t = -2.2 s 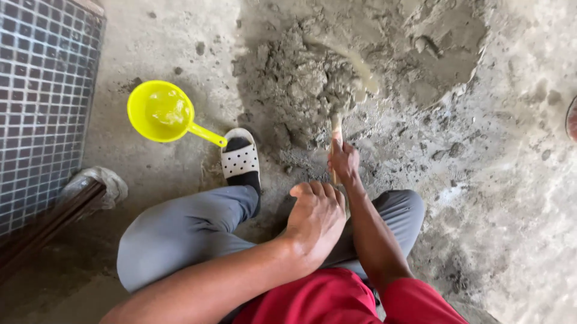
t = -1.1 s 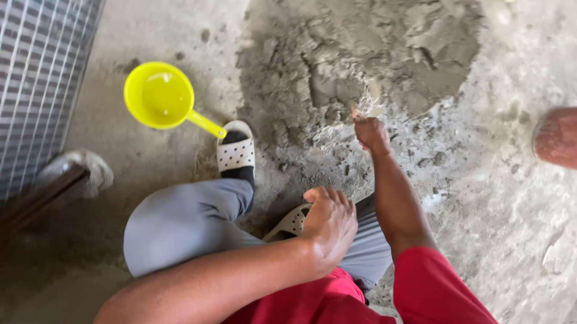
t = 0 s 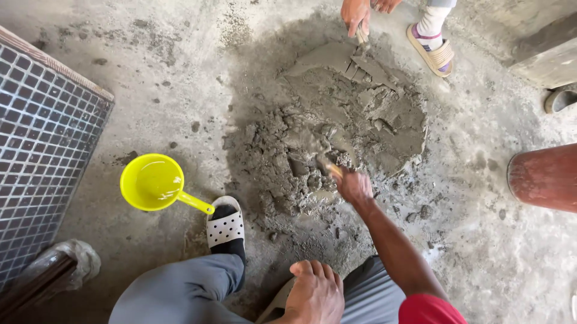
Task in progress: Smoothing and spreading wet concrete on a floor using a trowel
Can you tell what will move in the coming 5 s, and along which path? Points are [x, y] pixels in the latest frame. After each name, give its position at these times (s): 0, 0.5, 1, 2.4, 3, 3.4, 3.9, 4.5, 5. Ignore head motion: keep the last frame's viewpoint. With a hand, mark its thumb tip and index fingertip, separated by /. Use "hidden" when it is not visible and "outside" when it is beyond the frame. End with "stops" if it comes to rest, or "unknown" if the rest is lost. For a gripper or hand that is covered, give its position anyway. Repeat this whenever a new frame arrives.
wooden-handled trowel: [331, 167] [319, 185] [327, 176] [330, 154] [330, 165] [343, 205] [287, 195] [326, 193] [261, 183]
left hand: [327, 291]/[315, 277] [321, 298]/[315, 273] [316, 291]/[312, 271] [324, 306]/[315, 279] [320, 302]/[314, 275] [320, 307]/[313, 272] [321, 308]/[313, 276] [323, 314]/[316, 279] [319, 309]/[311, 275]
right hand: [335, 173]/[342, 175] [325, 189]/[329, 196] [327, 176]/[329, 190] [334, 158]/[343, 159] [330, 170]/[329, 180] [348, 212]/[349, 219] [290, 199]/[291, 212] [328, 194]/[322, 208] [262, 194]/[265, 194]

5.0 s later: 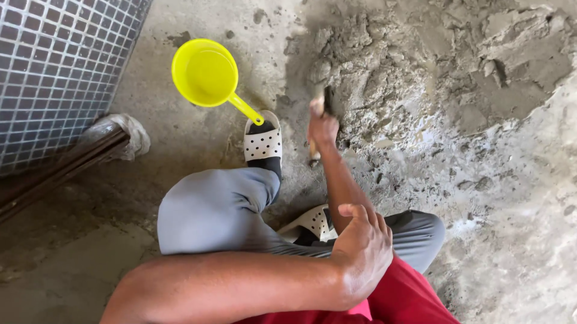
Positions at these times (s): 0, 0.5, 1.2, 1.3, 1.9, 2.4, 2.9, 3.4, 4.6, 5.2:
wooden-handled trowel: [318, 103] [389, 136] [336, 55] [350, 61] [414, 148] [366, 126] [373, 141] [384, 100] [443, 98] [455, 166]
left hand: [366, 253]/[367, 218] [378, 258]/[375, 221] [383, 219]/[378, 205] [376, 216]/[374, 207] [389, 237]/[380, 218] [375, 237]/[374, 227] [376, 249]/[373, 231] [380, 253]/[377, 232] [373, 257]/[369, 236] [391, 265]/[387, 251]
right hand: [315, 116]/[318, 118] [399, 135]/[393, 139] [333, 52]/[322, 57] [351, 59]/[335, 61] [422, 146]/[411, 159] [362, 130]/[368, 151] [373, 140]/[378, 158] [380, 112]/[380, 129] [439, 104]/[437, 125] [447, 169]/[446, 180]

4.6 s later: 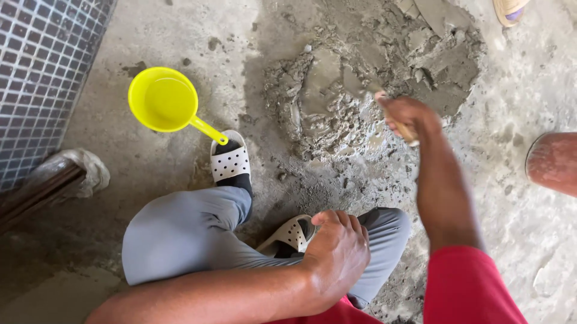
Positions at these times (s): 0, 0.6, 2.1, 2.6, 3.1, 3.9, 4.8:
wooden-handled trowel: [379, 97] [405, 155] [338, 143] [347, 132] [376, 114] [352, 175] [364, 140]
left hand: [338, 246]/[332, 227] [353, 248]/[348, 236] [377, 245]/[369, 236] [373, 241]/[367, 233] [369, 246]/[361, 240] [364, 249]/[359, 237] [353, 254]/[350, 239]
right hand: [376, 102]/[379, 121] [399, 159]/[401, 169] [343, 156]/[348, 147] [354, 138]/[352, 146] [375, 113]/[375, 132] [352, 184]/[354, 176] [365, 147]/[361, 155]

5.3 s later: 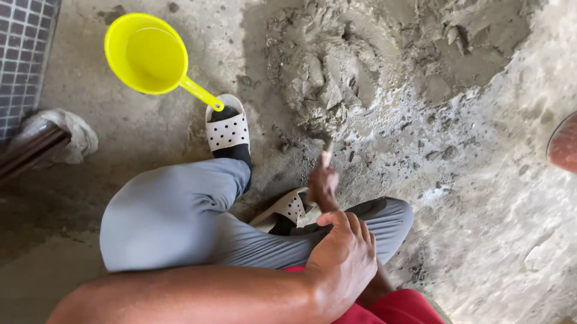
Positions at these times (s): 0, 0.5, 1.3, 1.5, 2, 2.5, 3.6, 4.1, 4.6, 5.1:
wooden-handled trowel: [326, 157] [338, 126] [367, 131] [334, 167] [325, 113] [319, 125] [342, 107] [364, 92] [288, 95] [313, 64]
left hand: [348, 253]/[340, 226] [342, 257]/[337, 229] [345, 264]/[334, 238] [354, 261]/[335, 242] [363, 249]/[346, 232] [360, 247]/[348, 221] [347, 255]/[330, 232] [340, 250]/[326, 226] [359, 245]/[337, 223] [366, 221]/[354, 215]
right hand: [325, 158]/[320, 167] [335, 142]/[337, 143] [368, 145]/[375, 159] [349, 180]/[353, 177] [327, 122]/[323, 131] [322, 140]/[319, 144] [344, 120]/[342, 126] [367, 101]/[367, 109] [287, 108]/[288, 110] [317, 60]/[304, 65]

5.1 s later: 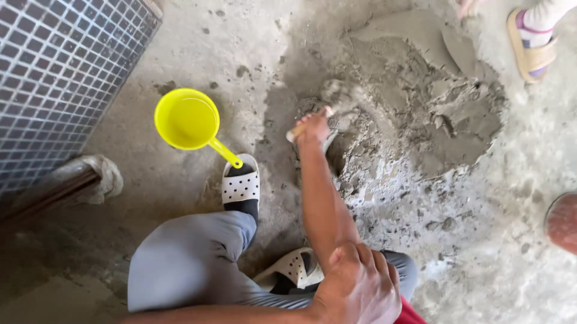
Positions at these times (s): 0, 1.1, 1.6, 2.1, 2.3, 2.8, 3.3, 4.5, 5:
wooden-handled trowel: [325, 112] [412, 146] [393, 126] [371, 95] [380, 132] [376, 152] [371, 142] [362, 200] [343, 163]
left hand: [372, 274]/[361, 267] [369, 311]/[347, 297] unknown
right hand: [329, 109]/[317, 113] [405, 151]/[407, 162] [386, 128]/[395, 129] [373, 96]/[379, 99] [387, 139]/[400, 135] [382, 154]/[385, 171] [377, 150]/[373, 159] [359, 199]/[353, 207] [347, 172]/[352, 169]

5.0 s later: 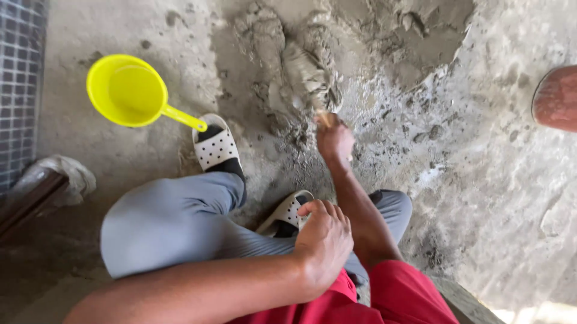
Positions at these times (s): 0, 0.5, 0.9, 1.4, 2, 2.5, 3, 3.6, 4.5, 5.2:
wooden-handled trowel: [322, 117] [346, 167] [329, 114] [313, 157] [318, 113] [333, 134] [340, 115] [379, 88] [362, 125] [352, 123]
left hand: [324, 237]/[317, 219] [318, 242]/[312, 214] [320, 246]/[312, 218] [325, 253]/[315, 228] [327, 253]/[315, 229] [320, 246]/[313, 224] [321, 243]/[313, 221] [323, 245]/[311, 220] [327, 245]/[315, 217] [322, 241]/[316, 219]
right hand: [328, 125]/[333, 121] [356, 169]/[358, 168] [335, 124]/[336, 124] [307, 162]/[302, 149] [324, 105]/[322, 121] [332, 144]/[348, 150] [345, 117]/[359, 122] [381, 98]/[383, 102] [360, 129]/[358, 135] [345, 142]/[343, 146]

